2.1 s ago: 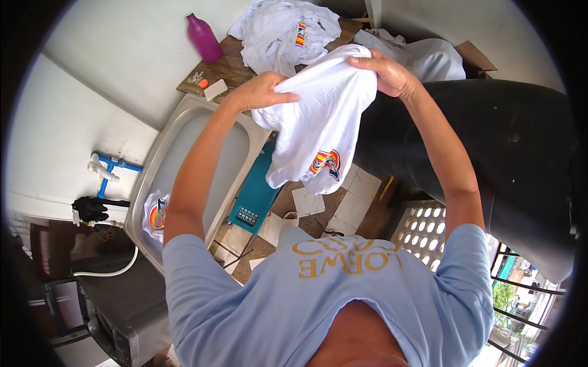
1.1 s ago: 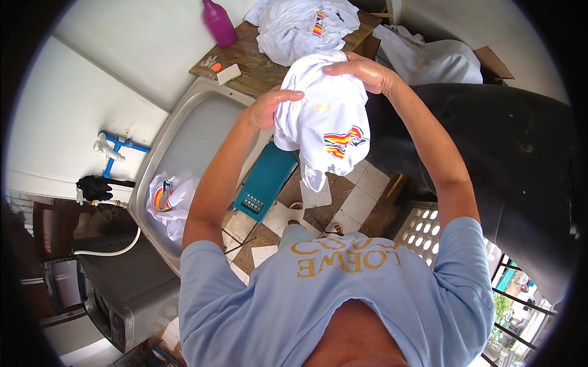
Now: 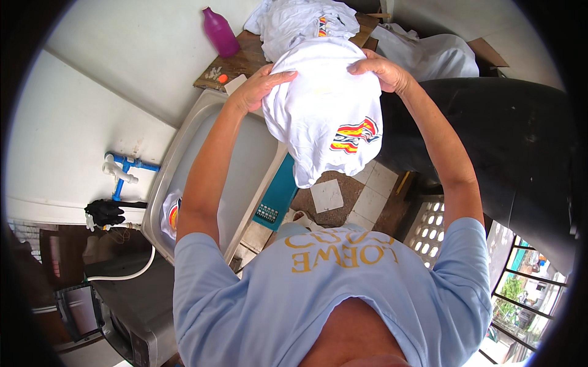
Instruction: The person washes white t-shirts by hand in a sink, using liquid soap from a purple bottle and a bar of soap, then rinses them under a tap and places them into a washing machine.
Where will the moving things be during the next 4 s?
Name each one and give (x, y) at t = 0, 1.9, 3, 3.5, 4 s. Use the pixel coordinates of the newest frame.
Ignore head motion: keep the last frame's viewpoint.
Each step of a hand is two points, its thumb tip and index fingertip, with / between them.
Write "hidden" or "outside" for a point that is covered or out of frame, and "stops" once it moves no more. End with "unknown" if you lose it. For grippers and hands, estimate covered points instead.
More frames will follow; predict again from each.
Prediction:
white t-shirt with red and yellow logo: (323, 108) (122, 159) (188, 160) (169, 182) (171, 190)
purple bottle: (221, 34) (221, 34) (214, 41) (192, 146) (195, 148)
right hand: (351, 70)/(335, 62) (158, 162)/(148, 133) (212, 53)/(216, 28) (208, 147)/(179, 133) (209, 146)/(179, 137)

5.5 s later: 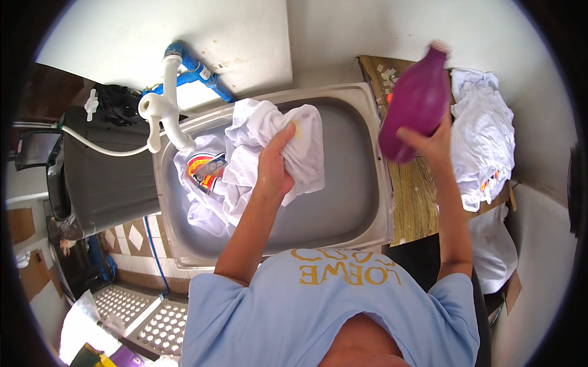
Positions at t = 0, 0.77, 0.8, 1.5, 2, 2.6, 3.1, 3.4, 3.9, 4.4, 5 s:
white t-shirt with red and yellow logo: (280, 151) (268, 154) (265, 155) (242, 183) (237, 194) (241, 189) stops
white t-shirt with yellow stains: (481, 139) (481, 139) (481, 139) (481, 139) (481, 139) (468, 149) (536, 188) (544, 245) (499, 287) (462, 317) (470, 304)
purple bottle: (416, 106) (432, 56) stops
left hand: (287, 126)/(299, 118) (264, 149)/(259, 134) (264, 151)/(259, 136) (219, 163)/(225, 156) (191, 186)/(188, 184) (275, 158)/(268, 135) (487, 192)/(495, 170) (538, 193)/(537, 187) (555, 230)/(546, 220) (431, 269)/(424, 256) (510, 254)/(500, 244)
right hand: (400, 131)/(423, 91) (321, 126)/(336, 95) (293, 145)/(299, 113) (241, 153)/(240, 146) (312, 164)/(308, 156) (491, 141)/(496, 133) unknown

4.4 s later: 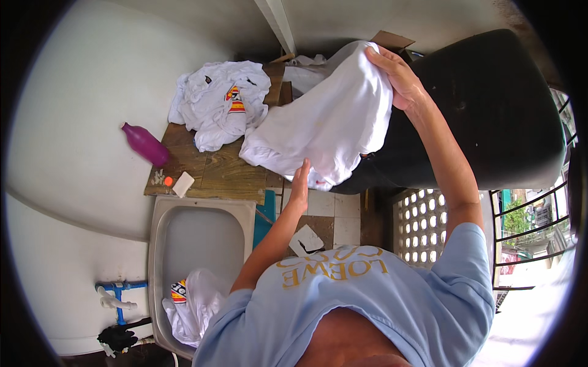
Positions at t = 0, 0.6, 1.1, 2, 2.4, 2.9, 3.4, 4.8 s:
white t-shirt with yellow stains: (329, 124) (335, 112) (324, 192) (328, 161) (340, 215) (310, 214) (277, 217) (240, 288)
left hand: (305, 161)/(306, 164) (261, 83)/(255, 97) (269, 158)/(274, 159) (246, 149)/(239, 149) (316, 192)/(313, 185) unknown
right hand: (367, 49)/(357, 53) (413, 59)/(407, 58) (387, 167)/(380, 170) (424, 147)/(394, 139) (403, 225)/(364, 218) (375, 229)/(356, 235) (311, 173)/(296, 168) (246, 245)/(243, 244)

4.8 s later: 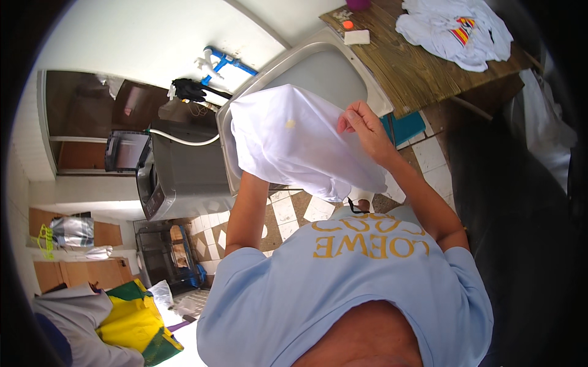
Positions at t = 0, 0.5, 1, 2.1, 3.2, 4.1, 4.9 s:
white t-shirt with yellow stains: (299, 142) (224, 86) (216, 44) hidden hidden hidden hidden
white bar of soap: (356, 38) (356, 38) (356, 38) (340, 28) (296, 56) (296, 73) (325, 70)
right hand: (341, 122)/(340, 120) outside/(210, 1) outside (338, 39)/(327, 28) (287, 61)/(291, 58) (291, 73)/(294, 68) (318, 63)/(316, 64)

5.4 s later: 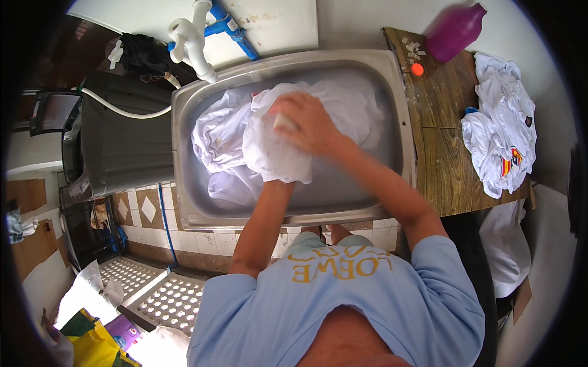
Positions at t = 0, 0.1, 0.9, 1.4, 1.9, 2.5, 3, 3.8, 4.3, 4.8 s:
white t-shirt with yellow stains: (289, 130) (289, 135) (291, 132) (291, 126) (285, 126) (240, 113) (255, 124) (270, 116) stops
white bar of soap: (286, 122) (299, 125) (298, 106) (416, 83) (421, 94) stops
left hand: (295, 125)/(284, 105) (305, 132)/(288, 109) (311, 127)/(297, 101) (300, 119)/(293, 105) (258, 101)/(262, 96) (224, 102)/(217, 90) (229, 122)/(229, 106) (344, 134)/(345, 129) (344, 131)/(349, 126) (402, 127)/(402, 122)
right hand: (281, 116)/(279, 105) (288, 106)/(288, 96) (290, 114)/(289, 100) (407, 75)/(410, 70) (356, 90)/(360, 70) (265, 77)/(258, 65) (253, 127)/(240, 120) (345, 91)/(343, 86) (367, 129)/(359, 118) (476, 155)/(481, 155)

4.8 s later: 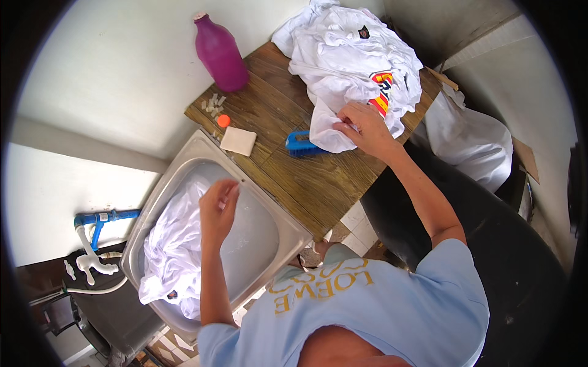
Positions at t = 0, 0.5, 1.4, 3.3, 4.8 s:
white t-shirt with logo and black neck label: (351, 75) (363, 72) (347, 54) (420, 85) (487, 302)
blue scrub brush: (302, 143) (320, 111) hidden hidden (331, 260)
left hand: (239, 189)/(238, 183) (313, 120)/(319, 94) outside unknown
right hand: (336, 129)/(341, 122) (377, 54)/(368, 48) (368, 78)/(394, 39) (562, 191)/(562, 127) unknown

